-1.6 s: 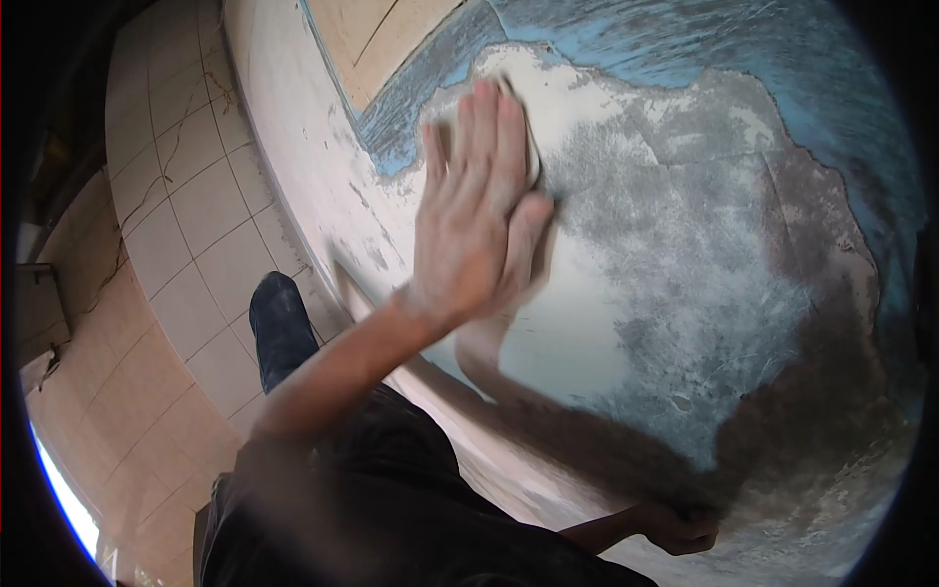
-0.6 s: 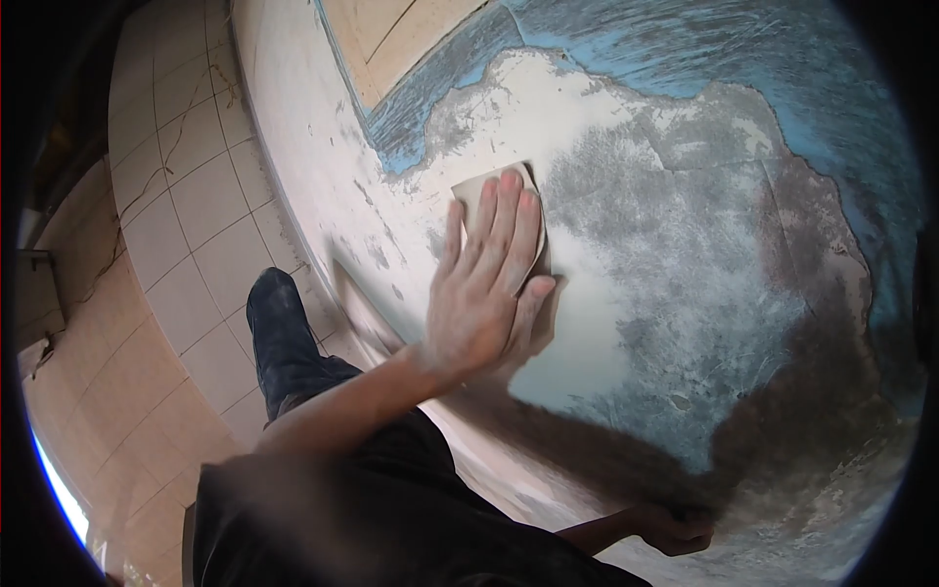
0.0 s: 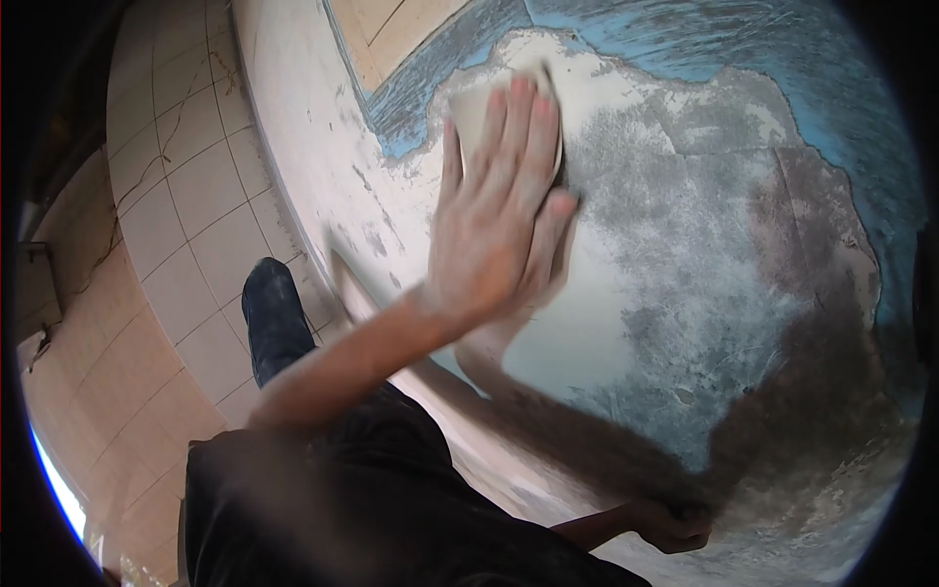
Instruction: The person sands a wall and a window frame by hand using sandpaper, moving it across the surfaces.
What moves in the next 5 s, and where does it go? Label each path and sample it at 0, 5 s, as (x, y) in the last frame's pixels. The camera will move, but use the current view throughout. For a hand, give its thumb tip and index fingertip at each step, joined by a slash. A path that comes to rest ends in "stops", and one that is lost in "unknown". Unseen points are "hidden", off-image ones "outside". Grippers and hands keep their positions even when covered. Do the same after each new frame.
folded sandpaper sheet: (503, 125) (519, 91)
left hand: (570, 194)/(543, 97) (553, 183)/(553, 104)

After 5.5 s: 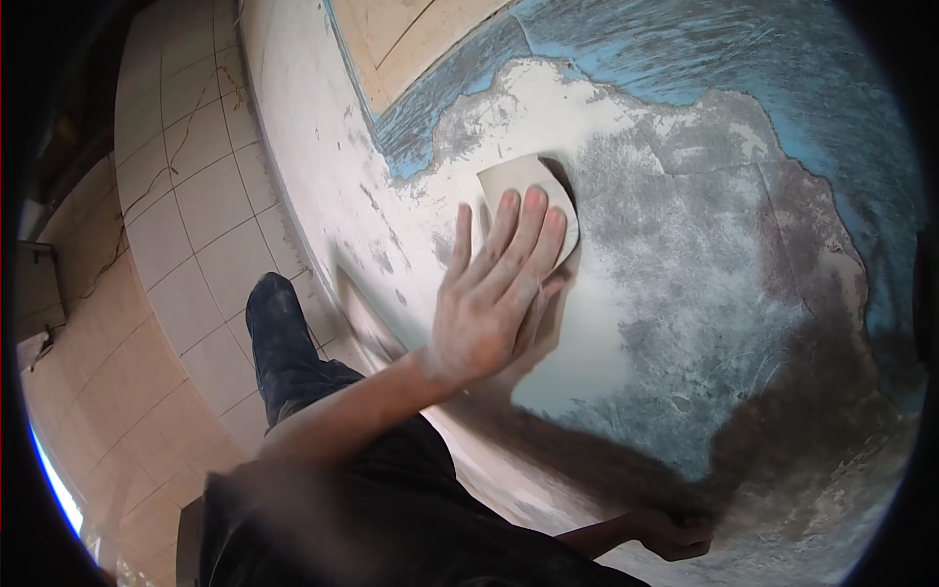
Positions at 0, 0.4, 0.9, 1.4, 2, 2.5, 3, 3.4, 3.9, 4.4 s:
folded sandpaper sheet: (528, 207) (549, 155) (572, 85) (558, 169) (523, 122) (536, 147) (527, 82) (527, 90) (536, 159) (530, 89)
left hand: (555, 274)/(556, 202) (568, 230)/(581, 158) (600, 187)/(606, 100) (583, 245)/(591, 166) (550, 203)/(549, 127) (568, 220)/(564, 143) (568, 164)/(565, 83) (561, 179)/(555, 95) (564, 221)/(568, 145) (566, 178)/(562, 96)

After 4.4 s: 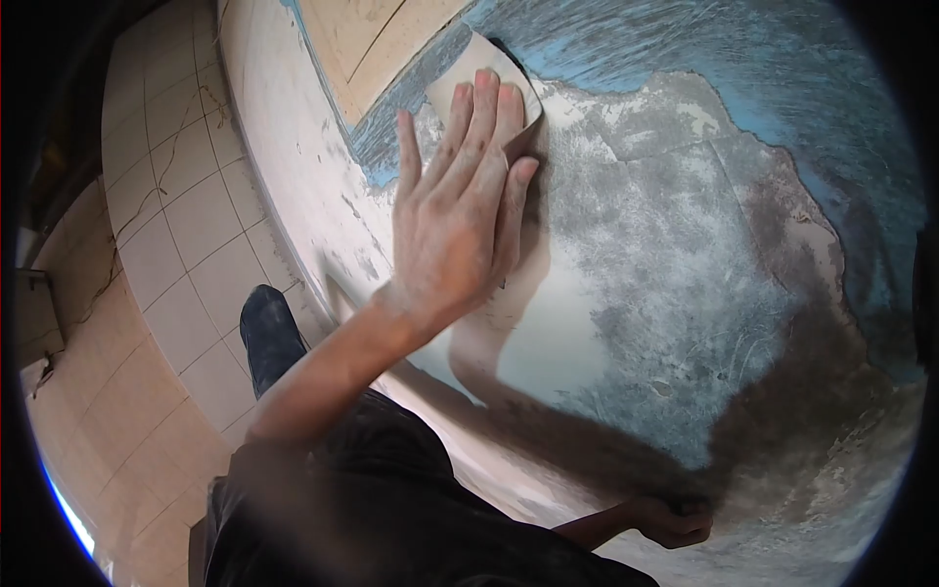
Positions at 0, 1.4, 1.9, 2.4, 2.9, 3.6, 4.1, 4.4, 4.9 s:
folded sandpaper sheet: (483, 92) (480, 81) (473, 191) (477, 157) (466, 194) (449, 143) (456, 208) (458, 204) (465, 220)
left hand: (524, 175)/(514, 96) (527, 159)/(514, 82) (499, 233)/(495, 169) (505, 240)/(499, 176) (494, 256)/(487, 199) (482, 216)/(472, 155) (481, 249)/(476, 192) (483, 240)/(473, 181) (488, 260)/(480, 201)

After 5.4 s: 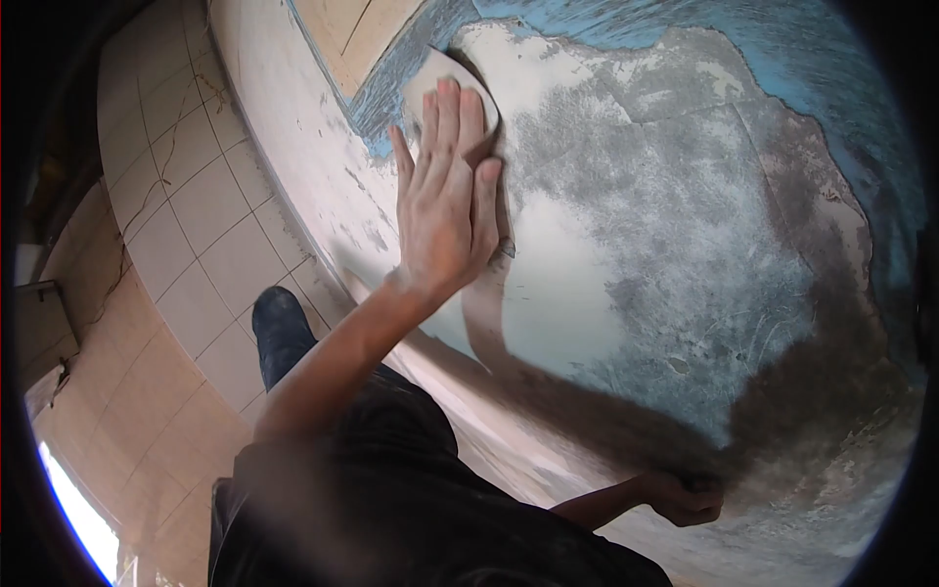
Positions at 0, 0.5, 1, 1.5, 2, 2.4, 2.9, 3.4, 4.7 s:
folded sandpaper sheet: (449, 103) (459, 133) (464, 166) (448, 97) (463, 157) (465, 131) (480, 100) (533, 60) (459, 122)
left hand: (491, 180)/(475, 114) (501, 194)/(491, 129) (504, 214)/(498, 148) (501, 164)/(484, 94) (504, 212)/(504, 145) (506, 186)/(508, 116) (515, 177)/(537, 111) (521, 155)/(568, 96) (493, 178)/(501, 114)
right hand: (723, 499)/(710, 485) (725, 501)/(723, 505) stops

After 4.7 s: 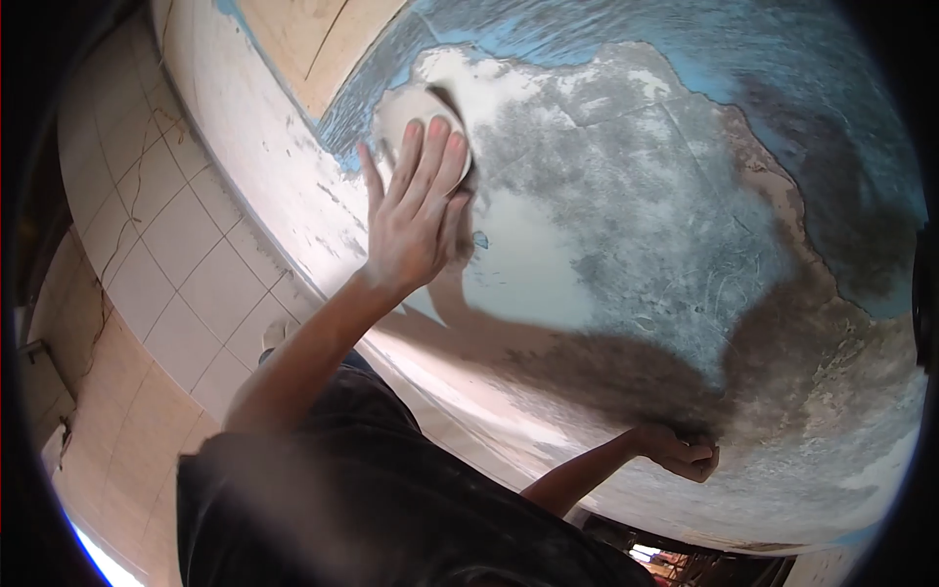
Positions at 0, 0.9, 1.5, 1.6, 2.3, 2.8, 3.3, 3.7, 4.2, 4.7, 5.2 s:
folded sandpaper sheet: (425, 136) (441, 121) (427, 89) (420, 161) (412, 142) (417, 183) (424, 158) (414, 167) (405, 120) (414, 170) (419, 188)
left hand: (461, 182)/(463, 126) (474, 180)/(475, 117) (474, 157)/(469, 96) (464, 196)/(458, 140) (453, 194)/(445, 141) (452, 224)/(447, 174) (463, 210)/(459, 157) (449, 214)/(442, 164) (451, 179)/(438, 124) (453, 209)/(443, 156) (459, 224)/(452, 172)

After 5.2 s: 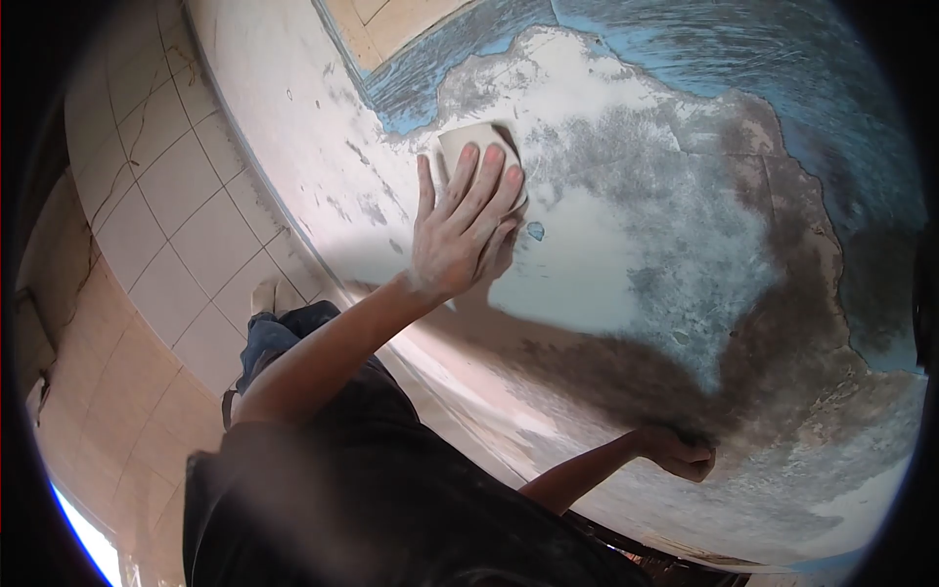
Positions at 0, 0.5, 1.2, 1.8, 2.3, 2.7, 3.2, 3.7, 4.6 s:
folded sandpaper sheet: (481, 166) (501, 91) (500, 170) (444, 353) (439, 366) (482, 258) (513, 95) (491, 89) (543, 72)
left hand: (516, 211)/(523, 156) (530, 168)/(538, 108) (511, 228)/(530, 179) (416, 351)/(433, 329) (402, 350)/(410, 342) (344, 111)/(359, 101) outside outside outside
right hand: (713, 454)/(711, 448) (712, 453)/(712, 448) (709, 457)/(701, 449) (472, 400)/(475, 384) (452, 386)/(469, 356) (479, 230)/(536, 227) (476, 82)/(555, 90) (456, 62)/(540, 74) (483, 42)/(569, 48)

